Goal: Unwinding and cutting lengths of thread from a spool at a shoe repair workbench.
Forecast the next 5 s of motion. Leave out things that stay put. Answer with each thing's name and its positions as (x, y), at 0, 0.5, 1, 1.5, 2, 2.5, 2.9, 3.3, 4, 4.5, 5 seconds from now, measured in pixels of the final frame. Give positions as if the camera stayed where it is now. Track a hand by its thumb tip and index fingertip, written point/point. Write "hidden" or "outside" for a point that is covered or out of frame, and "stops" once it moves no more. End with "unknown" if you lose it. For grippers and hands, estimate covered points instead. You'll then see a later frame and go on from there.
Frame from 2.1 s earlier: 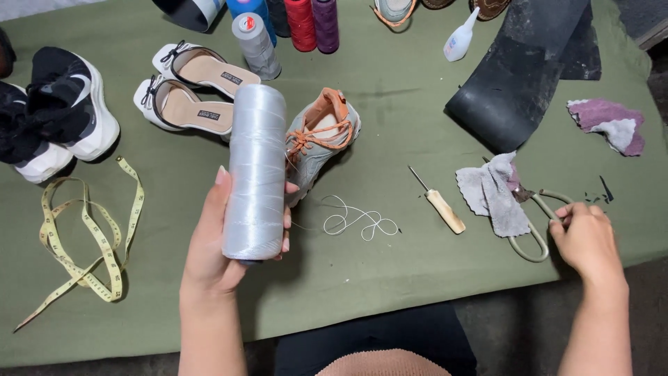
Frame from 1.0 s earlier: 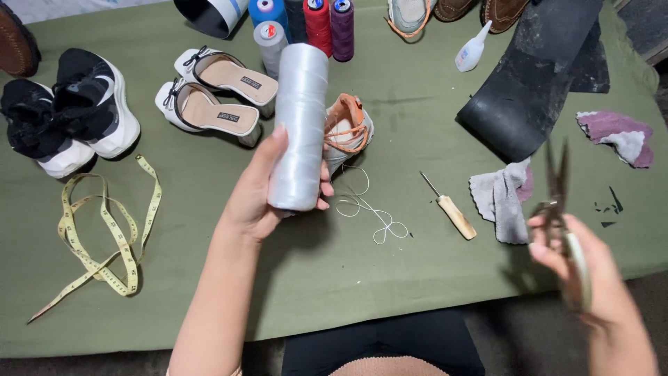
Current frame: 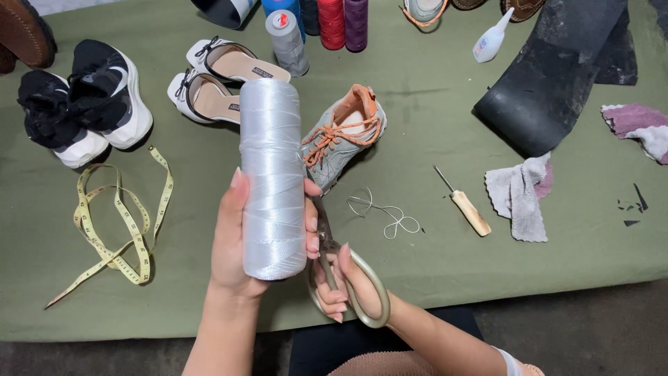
large white thread spool: (272, 179) (276, 194) (275, 199) (286, 221) (289, 224) (282, 221) (308, 220) (314, 220) (281, 205) (242, 187) (26, 175)
large metal scissors: (334, 254) (347, 250) (352, 263) (354, 256) (357, 262) (370, 271) (370, 261) (379, 259) (590, 193) (582, 198) (582, 198)
length of white thread: (381, 212) (381, 212) (381, 212) (381, 212) (381, 212) (381, 212) (381, 212) (381, 212) (381, 212) (381, 212) (310, 173)
left hand: (238, 175)/(316, 192) (244, 189)/(318, 207) (246, 192)/(312, 211) (259, 213)/(320, 234) (260, 215)/(320, 232) (257, 218)/(308, 220) (289, 221)/(337, 227) (304, 222)/(345, 234) (261, 203)/(314, 203) (211, 181)/(289, 197) outside/(101, 180)
right hand: (347, 244)/(321, 283) (362, 254)/(330, 280) (364, 271)/(347, 291) (360, 265)/(353, 281) (361, 269)/(360, 287) (389, 288)/(375, 297) (389, 280)/(361, 284) (397, 269)/(351, 257) (563, 199)/(588, 210) (484, 201)/(497, 164) (490, 178)/(472, 187)

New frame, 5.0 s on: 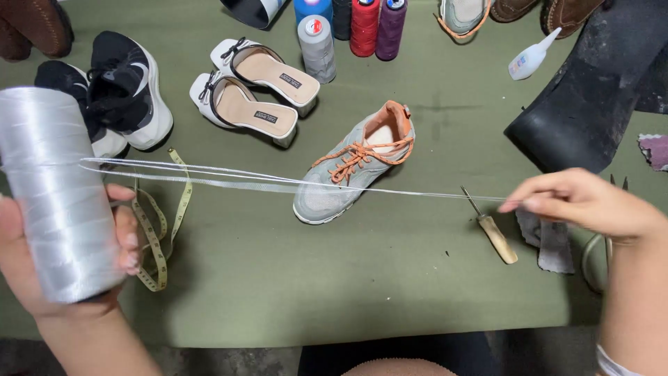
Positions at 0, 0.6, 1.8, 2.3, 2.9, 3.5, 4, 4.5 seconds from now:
large white thread spool: (57, 194) (206, 196) (155, 201) (136, 213) (243, 212) (330, 231) (344, 224) (346, 222)
length of white thread: (334, 186) (340, 209) hidden hidden (428, 274) (399, 285) (382, 205) (376, 207)
left hand: (7, 203)/(131, 197) (172, 196)/(250, 200) (120, 202)/(197, 209) (101, 215)/(179, 218) (210, 219)/(279, 232) (302, 231)/(360, 260) (317, 217)/(373, 248) (319, 215)/(374, 246)
right hand: (524, 207)/(503, 213) (402, 185)/(382, 171) unknown

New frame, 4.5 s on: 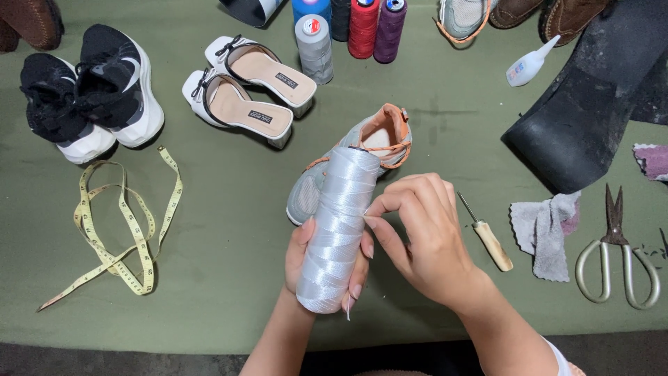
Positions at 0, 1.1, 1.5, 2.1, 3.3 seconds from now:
large white thread spool: (338, 230) (343, 237) (343, 239) (345, 239) (353, 234)
length of white thread: (369, 216) (376, 222) (378, 223) (378, 223) (385, 217)
left hand: (311, 221)/(366, 255) (316, 233)/(373, 263) (315, 234)/(372, 264) (317, 233)/(376, 259) (326, 227)/(383, 260)
right hand: (374, 215)/(378, 212) (383, 224)/(382, 233) (389, 221)/(389, 237) (390, 220)/(390, 240) (393, 219)/(397, 225)

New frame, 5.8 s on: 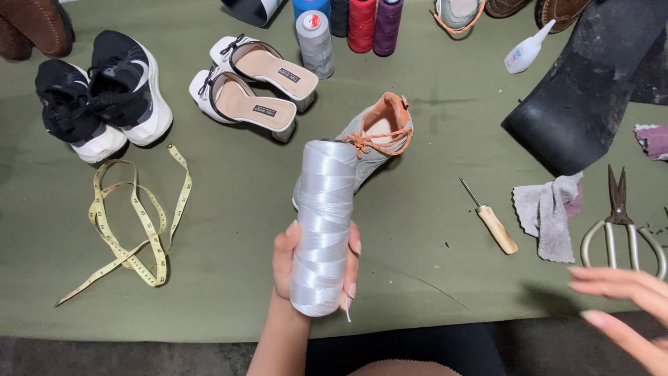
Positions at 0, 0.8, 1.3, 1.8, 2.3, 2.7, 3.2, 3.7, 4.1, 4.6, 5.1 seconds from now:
large white thread spool: (324, 228) (370, 252) (378, 249) (385, 252) (380, 246) (383, 249) (391, 222) (395, 210) (392, 204) (422, 66) (438, 47)
length of white thread: (423, 282) (415, 244) (411, 243) (416, 232) (414, 243) (427, 240) (466, 284) (459, 261) (454, 268) (514, 168) (475, 184)
left hand: (295, 229)/(354, 253) (344, 250)/(404, 280) (348, 246)/(406, 279) (359, 249)/(413, 277) (352, 241)/(410, 272) (358, 247)/(411, 272) (369, 224)/(416, 245) (377, 215)/(414, 238) (378, 210)/(410, 226) (433, 81)/(398, 100) (435, 68)/(419, 42)
right hand: (591, 318)/(574, 287) (427, 244)/(434, 247) (404, 254)/(422, 240) (424, 230)/(426, 227) (416, 240)/(423, 242) (442, 242)/(443, 245) (435, 242)/(442, 233) (423, 206)/(426, 198) (414, 217)/(429, 203) (621, 272)/(557, 270) (502, 318)/(468, 293)

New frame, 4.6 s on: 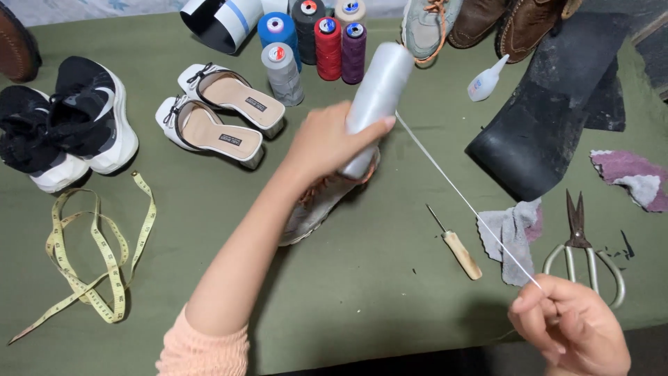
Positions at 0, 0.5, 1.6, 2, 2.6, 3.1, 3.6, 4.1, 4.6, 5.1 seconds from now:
large white thread spool: (375, 109) (402, 79) (389, 95) stops
large metal scissors: (579, 247) (579, 247) (579, 247) (579, 247) (579, 247) (632, 261) (477, 247) (442, 189) (452, 143) (452, 111)
length of white thread: (470, 204) (439, 213) (243, 306) (299, 292) (377, 271) (379, 264) (371, 276) (376, 273) (382, 251) (378, 259)
left hand: (388, 121)/(359, 135) (403, 97)/(386, 73) (186, 245)/(212, 249) (273, 366)/(288, 351) (388, 231)/(366, 220) (374, 196)/(369, 205) (382, 194)/(378, 198) (404, 175)/(400, 173) (412, 122)/(422, 129) (402, 143)/(404, 144)
right hand: (565, 314)/(510, 308) (464, 353)/(434, 326) outside (566, 296)/(566, 278) (557, 276)/(599, 268) (614, 286)/(604, 272) (488, 237)/(453, 270) (456, 174)/(421, 217) (470, 121)/(442, 179) (470, 89)/(448, 140)

